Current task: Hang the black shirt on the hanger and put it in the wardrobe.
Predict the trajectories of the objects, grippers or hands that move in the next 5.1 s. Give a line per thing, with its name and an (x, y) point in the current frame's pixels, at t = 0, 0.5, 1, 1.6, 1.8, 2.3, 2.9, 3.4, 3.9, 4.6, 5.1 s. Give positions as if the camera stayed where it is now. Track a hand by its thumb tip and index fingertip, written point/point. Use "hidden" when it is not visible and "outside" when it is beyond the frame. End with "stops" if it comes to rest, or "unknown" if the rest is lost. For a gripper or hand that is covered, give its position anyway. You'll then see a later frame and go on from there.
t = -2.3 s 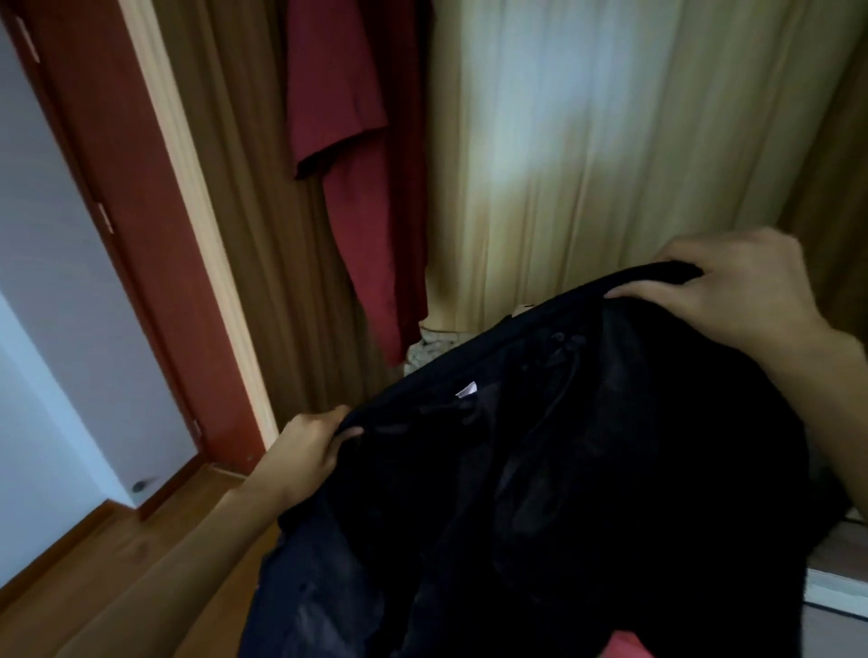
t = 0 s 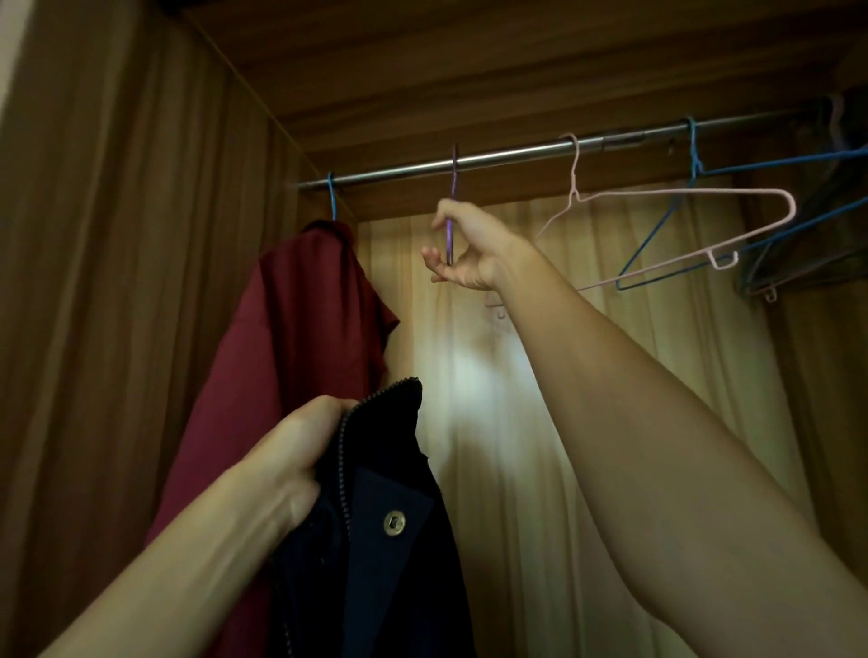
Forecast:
purple hanger: (450, 231) (460, 224) (429, 471) hidden hidden hidden hidden hidden hidden hidden hidden
right hand: (430, 229)/(435, 225) (472, 275)/(461, 252) (445, 384)/(455, 389) unknown

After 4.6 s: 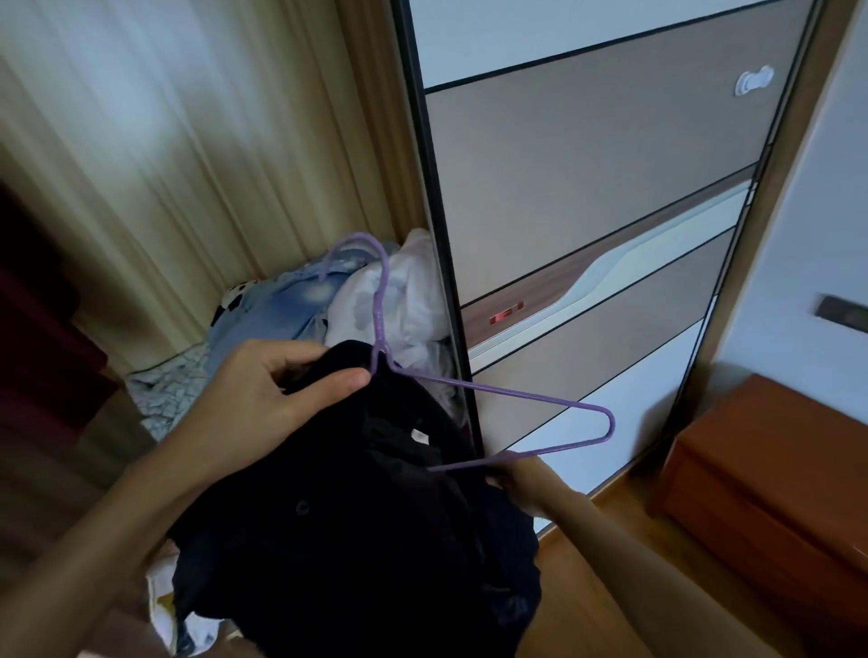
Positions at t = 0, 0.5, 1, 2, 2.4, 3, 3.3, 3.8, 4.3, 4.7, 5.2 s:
black jacket-style shirt: (366, 529) (388, 524) (360, 476) outside outside outside outside outside stops
purple hanger: (407, 407) (340, 427) (261, 343) outside outside outside outside outside hidden hidden hidden
left hand: (362, 379)/(364, 393) (316, 418)/(301, 432) (274, 369)/(281, 379) outside outside outside outside outside outside (26, 441)/(30, 419) outside/(66, 654)
right hand: (493, 477)/(486, 472) (494, 336)/(515, 371) (411, 348)/(419, 317) outside outside outside outside outside (126, 154)/(136, 156) (188, 337)/(180, 330) (184, 517)/(170, 518)

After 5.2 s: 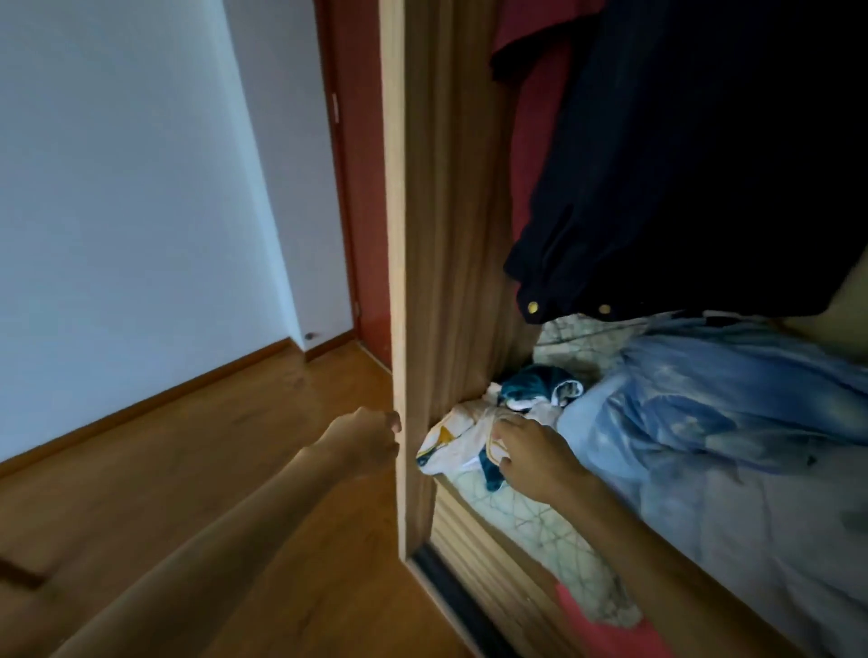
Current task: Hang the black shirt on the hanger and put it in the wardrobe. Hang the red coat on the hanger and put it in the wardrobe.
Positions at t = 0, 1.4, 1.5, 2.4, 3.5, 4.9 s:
left hand: (395, 441)/(400, 427) outside outside unknown
right hand: (504, 447)/(498, 432) outside outside outside outside unknown

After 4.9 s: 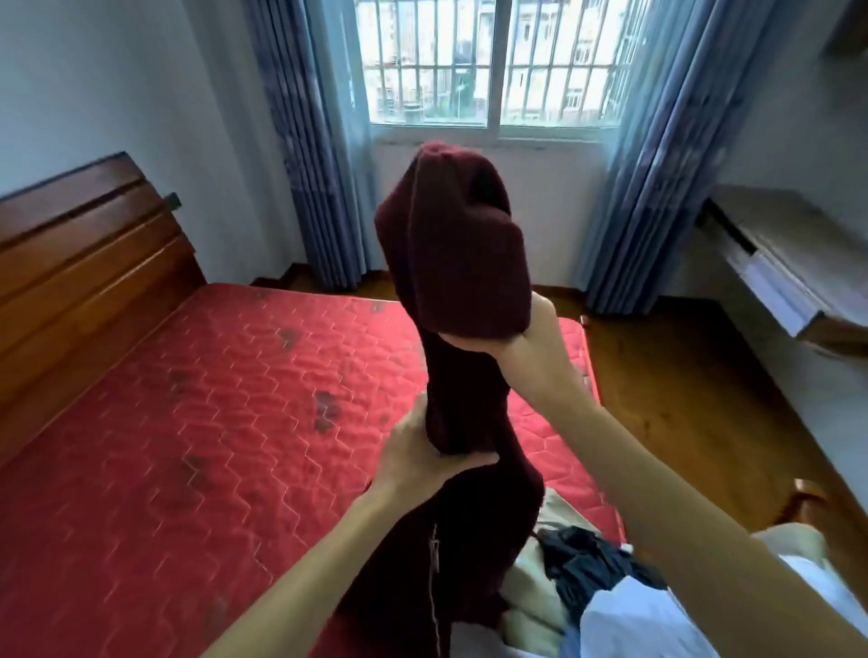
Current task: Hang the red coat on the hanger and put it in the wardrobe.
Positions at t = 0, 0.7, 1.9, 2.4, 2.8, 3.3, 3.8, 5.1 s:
dark red zippered coat: (461, 393) (496, 496) outside outside hidden hidden hidden hidden
left hand: (497, 463)/(459, 410) (562, 406)/(565, 413) outside outside unknown
right hand: (443, 339)/(463, 305) (565, 467)/(566, 442) unknown

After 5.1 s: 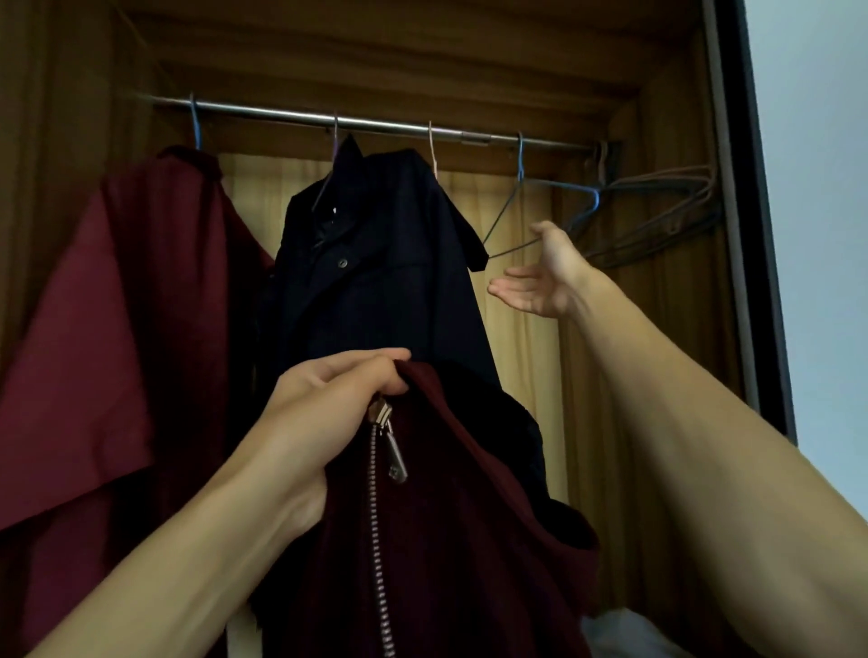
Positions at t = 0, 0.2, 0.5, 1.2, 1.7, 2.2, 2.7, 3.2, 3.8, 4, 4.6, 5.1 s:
pink hanger: (435, 170) (435, 170) (442, 191) (516, 223) (578, 397) outside hidden hidden hidden hidden hidden hidden
dark red zippered coat: (441, 536) (447, 504) (437, 485) (394, 564) outside hidden hidden hidden hidden hidden hidden hidden
left hand: (399, 396)/(420, 366) (408, 386)/(431, 356) (414, 415)/(423, 373) (353, 459)/(364, 417) outside outside outside unknown
right hand: (527, 225)/(500, 276) (488, 196)/(477, 249) (406, 187)/(396, 222) (472, 307)/(479, 263) (520, 617)/(550, 475) outside unknown

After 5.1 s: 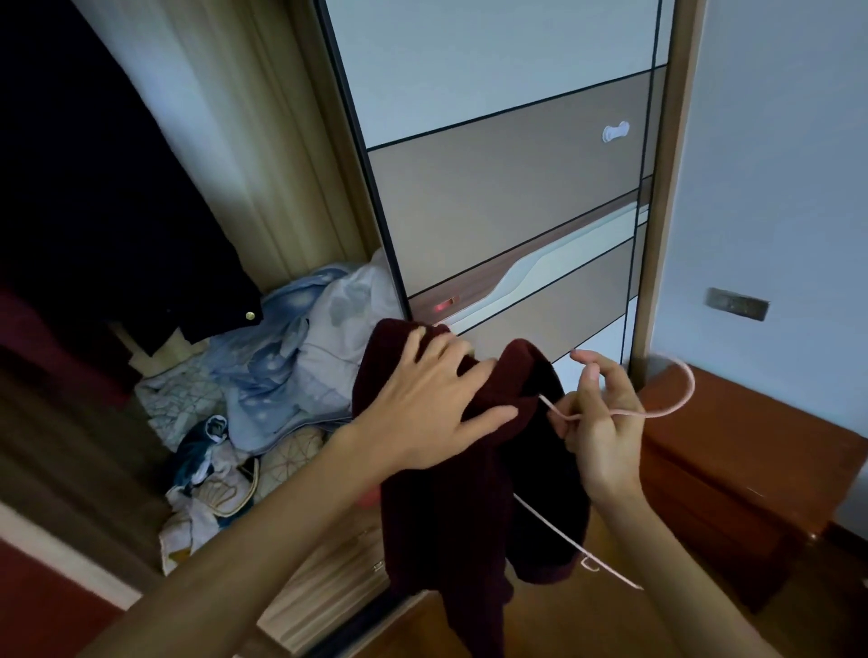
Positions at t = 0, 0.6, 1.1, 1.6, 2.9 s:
pink hanger: (556, 454) (471, 357) (439, 310) (355, 344) (370, 301)
dark red zippered coat: (461, 488) (418, 486) (379, 472) (331, 484) (410, 411)
left hand: (507, 403)/(476, 377) (436, 322)/(425, 335) (375, 274)/(384, 286) (280, 307)/(302, 316) (348, 301)/(346, 333)
right hand: (590, 365)/(569, 357) (534, 366)/(537, 385) (511, 544)/(514, 508) (481, 469)/(482, 475) (482, 309)/(518, 307)

